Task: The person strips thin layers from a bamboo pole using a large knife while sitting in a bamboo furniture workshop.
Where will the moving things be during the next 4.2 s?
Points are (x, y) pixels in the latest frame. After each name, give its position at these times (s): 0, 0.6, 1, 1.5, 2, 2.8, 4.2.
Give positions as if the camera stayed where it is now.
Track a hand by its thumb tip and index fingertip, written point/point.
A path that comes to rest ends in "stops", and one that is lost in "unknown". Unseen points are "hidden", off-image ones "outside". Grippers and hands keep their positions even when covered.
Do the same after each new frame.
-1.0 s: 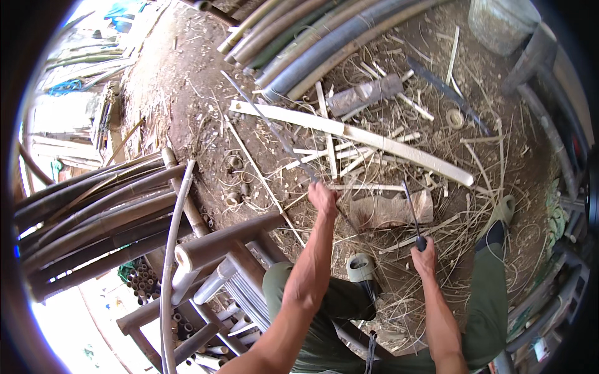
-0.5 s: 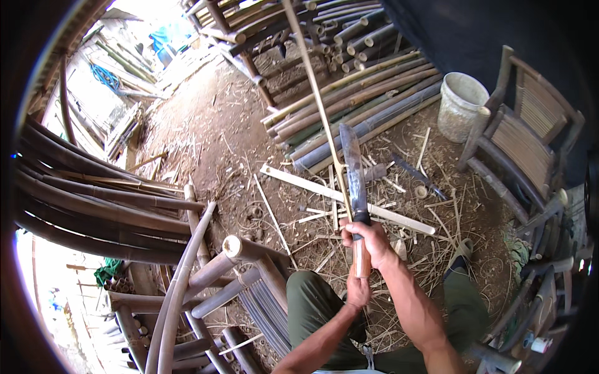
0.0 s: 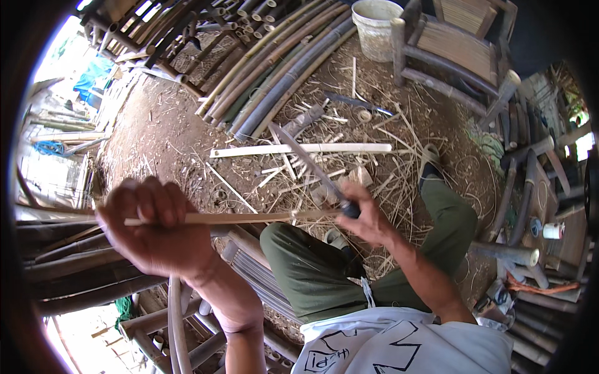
large knife with wooden handle: (320, 174) (365, 189) (314, 206) (272, 226) (351, 204) (325, 201) (379, 113)
long thin bamboo strip: (220, 219) (292, 190) (313, 206) (310, 207) (293, 173) (285, 191) (362, 123)
left hand: (97, 219)/(134, 213) (211, 230)/(256, 215) (257, 277)/(286, 243) (259, 258)/(287, 234) (248, 190)/(272, 182) (223, 178)/(228, 179) (337, 135)/(328, 136)
right hand: (341, 216)/(344, 193) (381, 225)/(380, 212) (342, 238)/(348, 230) (337, 238)/(339, 231) (360, 213)/(364, 213) (346, 208)/(349, 209) (374, 130)/(371, 122)

